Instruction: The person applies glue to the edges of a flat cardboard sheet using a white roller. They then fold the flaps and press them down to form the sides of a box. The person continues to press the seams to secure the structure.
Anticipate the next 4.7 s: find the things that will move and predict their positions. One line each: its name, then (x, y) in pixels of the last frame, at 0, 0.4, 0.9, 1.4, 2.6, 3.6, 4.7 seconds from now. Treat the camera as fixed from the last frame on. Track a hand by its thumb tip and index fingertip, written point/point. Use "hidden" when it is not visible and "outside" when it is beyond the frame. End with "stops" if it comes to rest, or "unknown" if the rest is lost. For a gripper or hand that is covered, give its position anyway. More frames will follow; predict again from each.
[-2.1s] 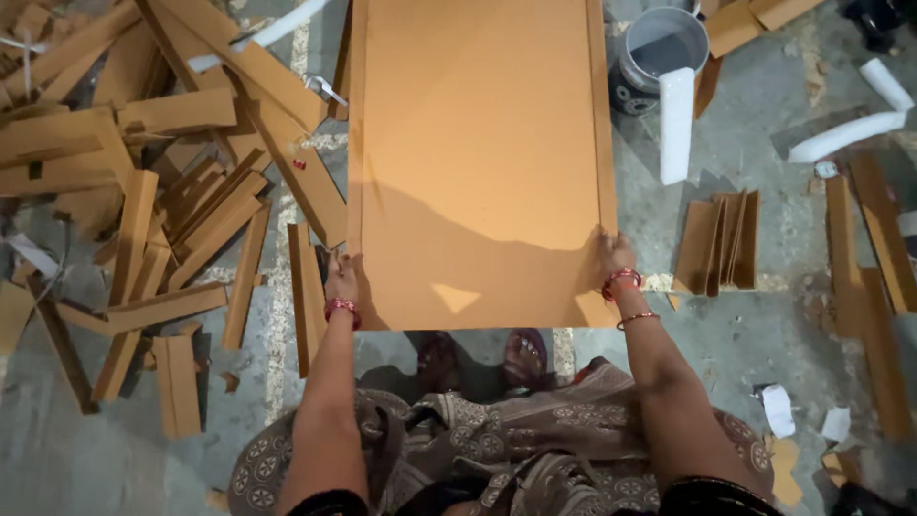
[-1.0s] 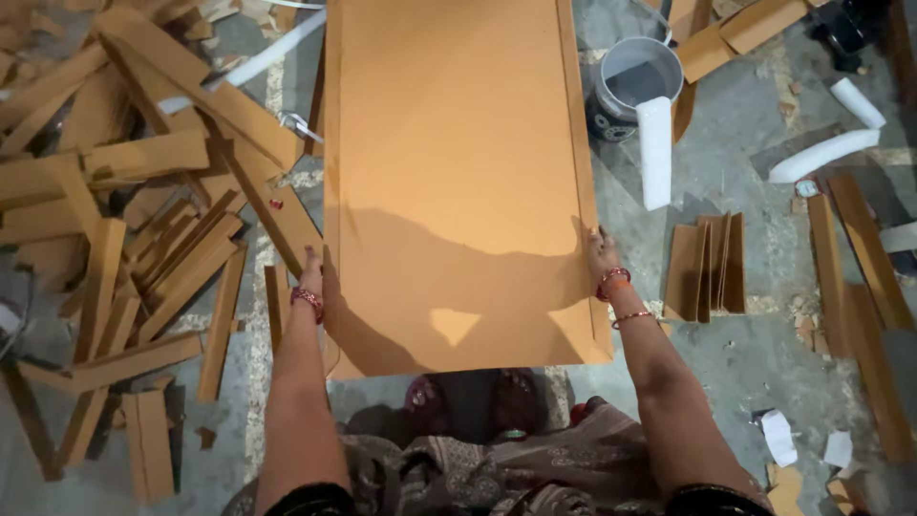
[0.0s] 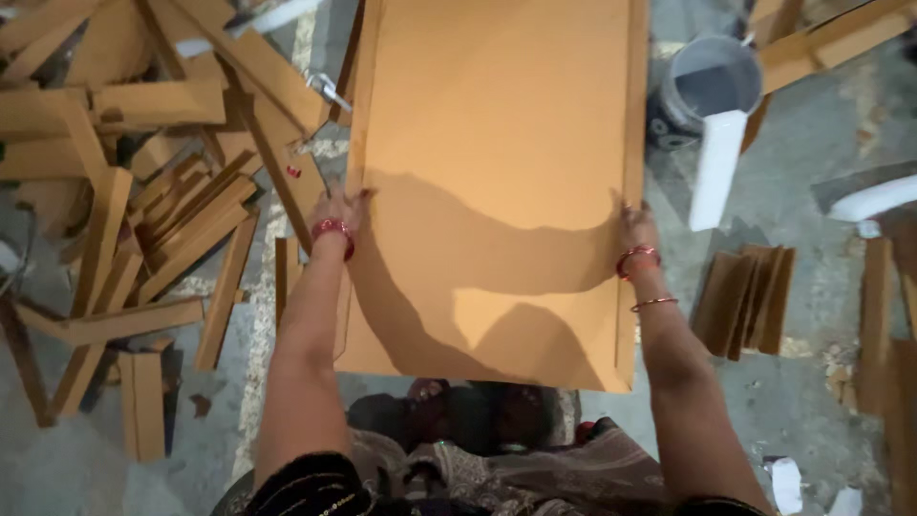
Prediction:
large brown cardboard sheet with folded edges: (496, 186) (506, 209) (500, 199) (505, 195) (506, 183) (509, 170) (503, 173)
left hand: (364, 191)/(335, 178) (369, 146)/(349, 155) (354, 117)/(341, 124) (365, 108)/(362, 108) (356, 114)/(358, 119) (376, 109)/(339, 104) (389, 274)/(374, 235)
right hand: (626, 200)/(632, 203) (634, 204)/(636, 181) (647, 161)/(648, 171) (658, 177)/(654, 193) (652, 137)/(664, 142) (647, 135)/(674, 128) (611, 267)/(648, 242)

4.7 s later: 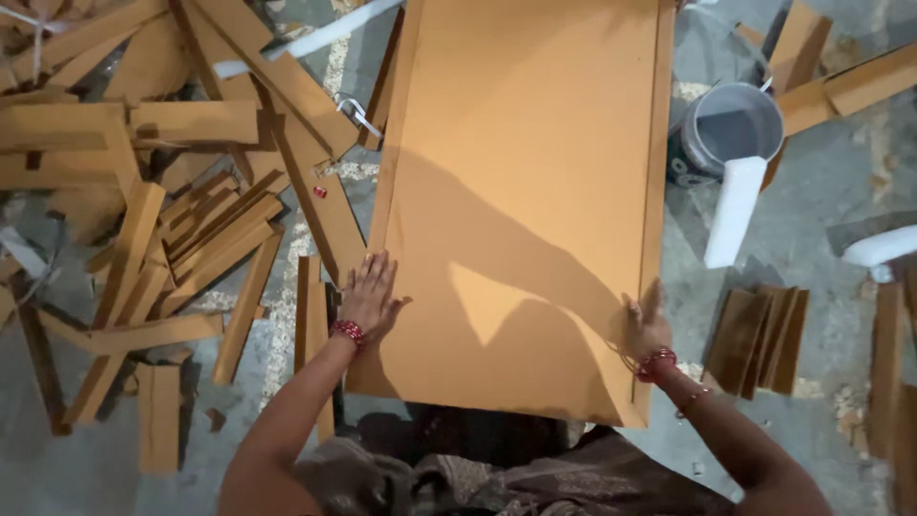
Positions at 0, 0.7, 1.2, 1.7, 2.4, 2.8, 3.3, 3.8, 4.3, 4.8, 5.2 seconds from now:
large brown cardboard sheet with folded edges: (519, 201) (515, 207) (514, 224) (517, 229) (516, 220) (512, 228) (521, 215) (518, 218) (521, 220) (525, 219) (520, 213)
left hand: (402, 297)/(388, 258) (434, 184)/(402, 149) (522, 349)/(511, 305) (426, 311)/(427, 303) (366, 311)/(367, 308) (357, 294)/(359, 300) (358, 306)/(365, 304) (356, 303)/(360, 303) (367, 302)/(367, 314) (372, 302)/(360, 294) (374, 306)/(361, 292)
right hand: (625, 297)/(662, 272) (621, 296)/(653, 272) (614, 282)/(647, 258) (608, 271)/(648, 250) (570, 285)/(585, 257) (553, 307)/(579, 269) (543, 295)/(570, 267) (355, 268)/(367, 261) (355, 263)/(373, 258) (369, 250)/(379, 216) (368, 249)/(374, 218)

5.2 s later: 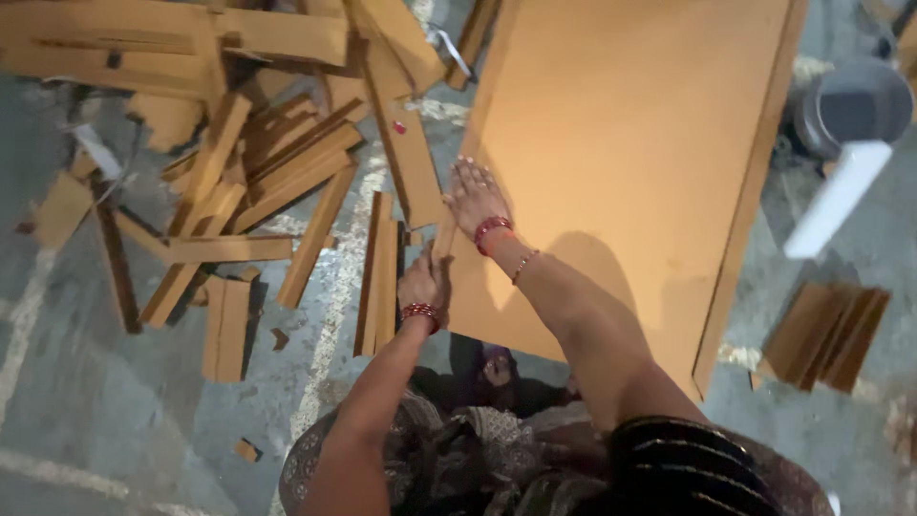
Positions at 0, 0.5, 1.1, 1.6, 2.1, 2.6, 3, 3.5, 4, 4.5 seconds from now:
large brown cardboard sheet with folded edges: (616, 183) (630, 156) (633, 163) (629, 165) (633, 167) (634, 169) (634, 166) (618, 168) (612, 136) (608, 138)
left hand: (445, 256)/(432, 239) (454, 266)/(441, 234) (471, 277)/(457, 242) (469, 277)/(458, 242) (469, 278)/(458, 242) (471, 278)/(461, 242) (472, 278)/(460, 243) (476, 275)/(466, 249) (479, 278)/(469, 252) (469, 276)/(468, 251)
right hand: (446, 197)/(457, 166) (461, 178)/(473, 153) (468, 178)/(479, 153) (465, 196)/(472, 160) (470, 192)/(474, 160) (475, 193)/(478, 164) (475, 174)/(478, 156) (464, 192)/(468, 170) (454, 183)/(459, 167) (451, 185)/(456, 164)

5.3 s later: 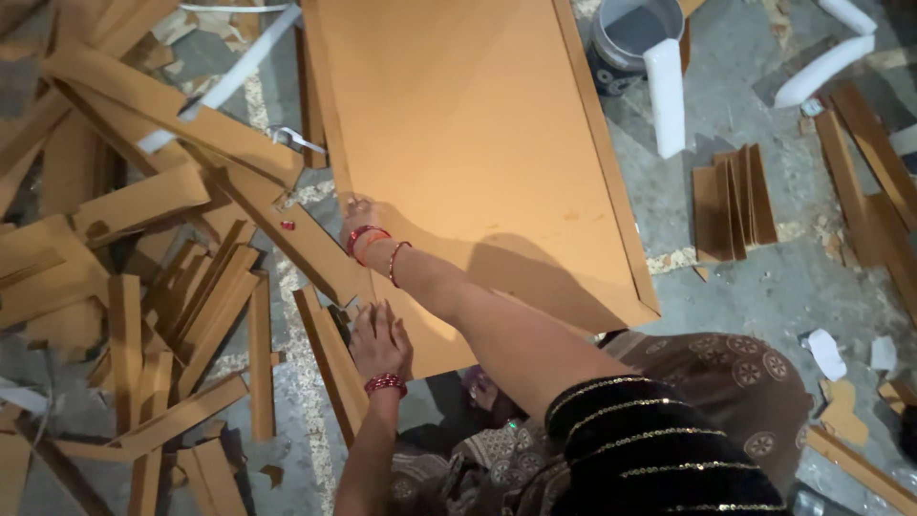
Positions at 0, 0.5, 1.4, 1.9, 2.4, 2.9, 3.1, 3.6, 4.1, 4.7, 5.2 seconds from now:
large brown cardboard sheet with folded edges: (470, 169) (482, 162) (503, 143) stops
right hand: (349, 239)/(352, 214) (356, 226)/(352, 201) (374, 231)/(367, 202) (382, 242)/(366, 197) (377, 232)/(367, 199) (378, 235)/(364, 197) (379, 236)/(366, 195) (382, 240)/(367, 195) (377, 235)/(367, 202) (377, 231)/(370, 206) (375, 226)/(369, 206)

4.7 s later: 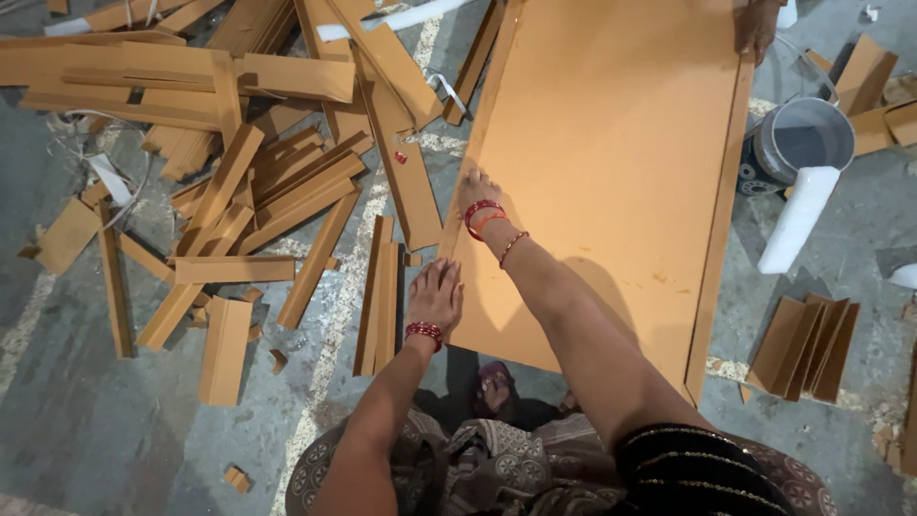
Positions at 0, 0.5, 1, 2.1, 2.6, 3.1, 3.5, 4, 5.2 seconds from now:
large brown cardboard sheet with folded edges: (599, 183) (600, 182) (599, 190) (564, 202) (564, 227) (552, 217) (552, 217) (552, 217) (575, 212)
left hand: (459, 288)/(454, 263) (460, 287)/(456, 264) (464, 290)/(460, 259) (501, 343)/(485, 314) (535, 377)/(524, 364) (389, 252)/(401, 269) (400, 304)/(402, 314) (393, 284)/(409, 278) (419, 285)/(428, 278)
right hand: (464, 205)/(470, 181) (467, 200)/(470, 180) (478, 237)/(470, 212) (596, 376)/(595, 340) (618, 389)/(624, 386) (698, 338)/(722, 322) (705, 326)/(729, 324) (553, 314)/(563, 280) (539, 320)/(539, 292)

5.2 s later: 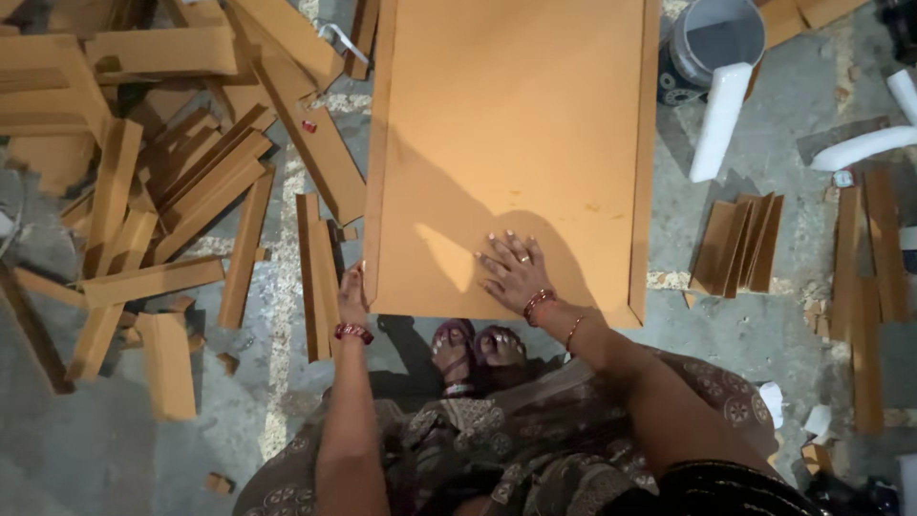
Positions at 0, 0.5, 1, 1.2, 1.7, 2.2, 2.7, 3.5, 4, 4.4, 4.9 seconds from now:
large brown cardboard sheet with folded edges: (513, 155) (517, 161) (527, 162) (527, 161) (531, 163) (530, 159) (532, 161) (538, 167) (534, 162) (527, 158) (537, 164)
left hand: (353, 269)/(364, 257) (327, 268)/(353, 254) (320, 276)/(359, 258) (334, 272)/(363, 256) (342, 277)/(353, 253) (344, 272)/(359, 255) (360, 262)/(364, 254) (372, 262)/(360, 240) (372, 258)/(359, 237) (369, 252)/(363, 233) (324, 260)/(364, 243)
right hand: (484, 283)/(480, 254) (434, 278)/(432, 250) (395, 288)/(390, 255) stops

